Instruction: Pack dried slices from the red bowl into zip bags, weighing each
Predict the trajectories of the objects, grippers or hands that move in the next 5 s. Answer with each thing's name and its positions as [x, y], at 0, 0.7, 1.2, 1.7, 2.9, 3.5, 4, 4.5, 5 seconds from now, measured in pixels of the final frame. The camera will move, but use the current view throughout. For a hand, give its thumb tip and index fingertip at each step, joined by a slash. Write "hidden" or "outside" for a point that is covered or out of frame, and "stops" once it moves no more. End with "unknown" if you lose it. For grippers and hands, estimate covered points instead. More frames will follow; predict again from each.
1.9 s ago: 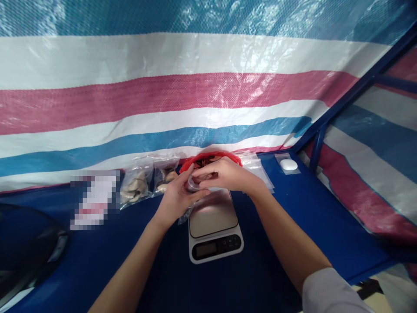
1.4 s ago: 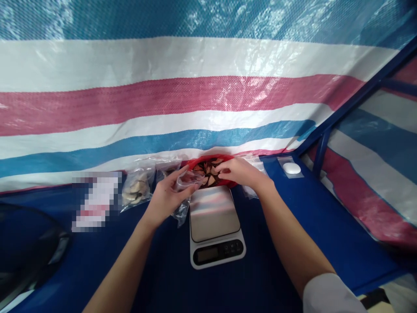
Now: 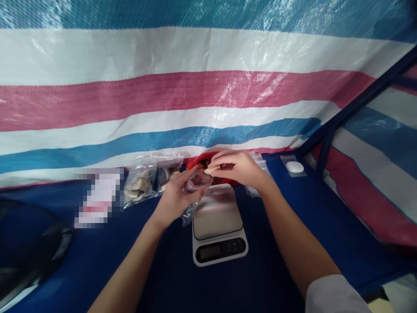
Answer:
clear zip bag of dried slices: [194, 195] [191, 202] [194, 202] [198, 198] [221, 206] [217, 200] stops
left hand: [207, 189]/[201, 167] [208, 191]/[204, 169] [208, 191]/[204, 167] [197, 180]/[200, 174] [210, 217]/[207, 196] [188, 217]/[188, 199] stops
right hand: [210, 175]/[207, 171] [197, 186]/[192, 189] [200, 188]/[197, 190] [210, 185]/[206, 187] [246, 196]/[243, 192] [256, 198]/[250, 189] [250, 204]/[245, 188] stops

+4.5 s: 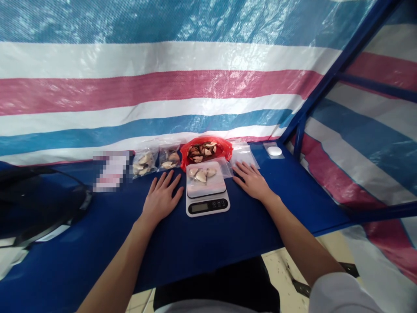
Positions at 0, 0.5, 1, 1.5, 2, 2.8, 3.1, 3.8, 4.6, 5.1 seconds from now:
left hand: [181, 188]/[180, 175] [181, 188]/[181, 175] [184, 180]/[185, 169] [201, 182]/[203, 172] [203, 176]/[205, 169] [207, 156]/[203, 157] [203, 159]/[198, 161] [196, 157]/[196, 161] [194, 161]/[193, 164] [192, 161]/[191, 164]
right hand: [234, 178]/[231, 167] [234, 178]/[231, 168] [236, 169]/[232, 163] [226, 171]/[226, 167] [224, 174]/[224, 170] [222, 152]/[219, 147] [217, 153]/[215, 153] [214, 155]/[213, 160] [216, 157]/[216, 161] [212, 157]/[212, 160]

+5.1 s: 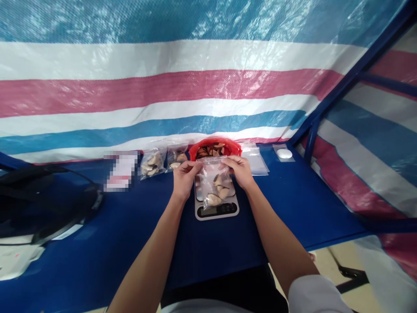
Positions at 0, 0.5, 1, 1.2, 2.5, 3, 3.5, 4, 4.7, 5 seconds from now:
left hand: [202, 163]/[201, 166] [207, 161]/[205, 163] [204, 162]/[203, 163] [205, 163]/[203, 164] [209, 165]/[208, 166] stops
right hand: [222, 159]/[222, 162] [220, 157]/[219, 162] [222, 158]/[221, 161] [219, 160]/[219, 162] [222, 160]/[221, 165] [220, 161]/[220, 166] [219, 163]/[218, 169] [218, 165]/[217, 170] [219, 163]/[218, 166] [216, 165]/[216, 166]

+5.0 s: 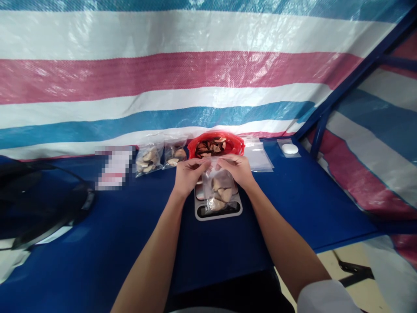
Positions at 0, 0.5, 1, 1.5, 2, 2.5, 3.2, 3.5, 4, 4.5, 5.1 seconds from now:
clear zip bag of dried slices: [218, 184] [217, 183] [217, 185] [217, 185] [218, 181] [209, 168] [170, 144] [168, 147] [167, 143] [167, 146] [173, 152]
left hand: [212, 162]/[210, 163] [209, 160]/[207, 164] [211, 161]/[211, 160] [212, 161]/[211, 160] [207, 158]/[208, 160] [193, 145]/[196, 149] [152, 154]/[155, 148] [155, 156]/[157, 148] [152, 153]/[157, 146] [156, 156]/[161, 147] [174, 166]/[177, 157]
right hand: [218, 161]/[217, 162] [221, 157]/[220, 162] [221, 158]/[219, 163] [221, 159]/[219, 163] [222, 156]/[220, 159] [214, 162]/[212, 158] [175, 138]/[174, 139] [174, 141]/[173, 139] [161, 155]/[157, 146] [162, 157]/[164, 148] [208, 164]/[202, 155]

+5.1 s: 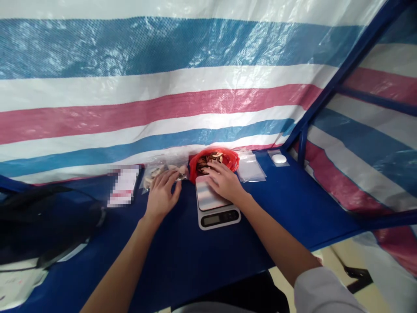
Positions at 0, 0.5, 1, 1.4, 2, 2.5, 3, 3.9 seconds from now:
empty clear zip bag: hidden [250, 165] [250, 165] [250, 165] [250, 165] [248, 165] [246, 170] [210, 172]
left hand: [179, 182]/[181, 173] [189, 196]/[188, 186] [191, 198]/[189, 184] [191, 197]/[189, 185] [191, 198]/[189, 185] [191, 197]/[188, 185] [197, 191]/[198, 186] [197, 169]/[196, 165]
right hand: [209, 178]/[203, 170] [240, 180]/[238, 170] [239, 182]/[237, 171] [240, 182]/[237, 171] [244, 174]/[241, 170] [248, 170]/[247, 168] [249, 171]/[245, 170] [223, 161]/[215, 162]

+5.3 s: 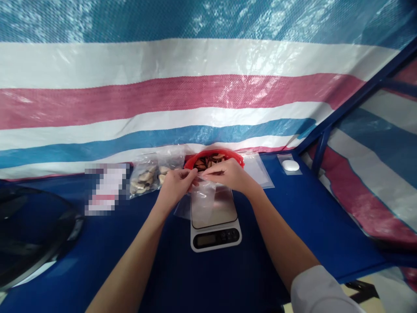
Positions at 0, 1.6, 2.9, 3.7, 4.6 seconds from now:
empty clear zip bag: [197, 197] [209, 185] [206, 191] [182, 182] [180, 183]
left hand: [199, 169]/[199, 181] [223, 196]/[205, 154] [217, 188]/[206, 163] [199, 174]/[190, 160] [194, 175]/[188, 160]
right hand: [204, 177]/[202, 179] [213, 173]/[213, 178] [208, 178]/[208, 183] [218, 166]/[213, 166] [204, 173]/[201, 173]

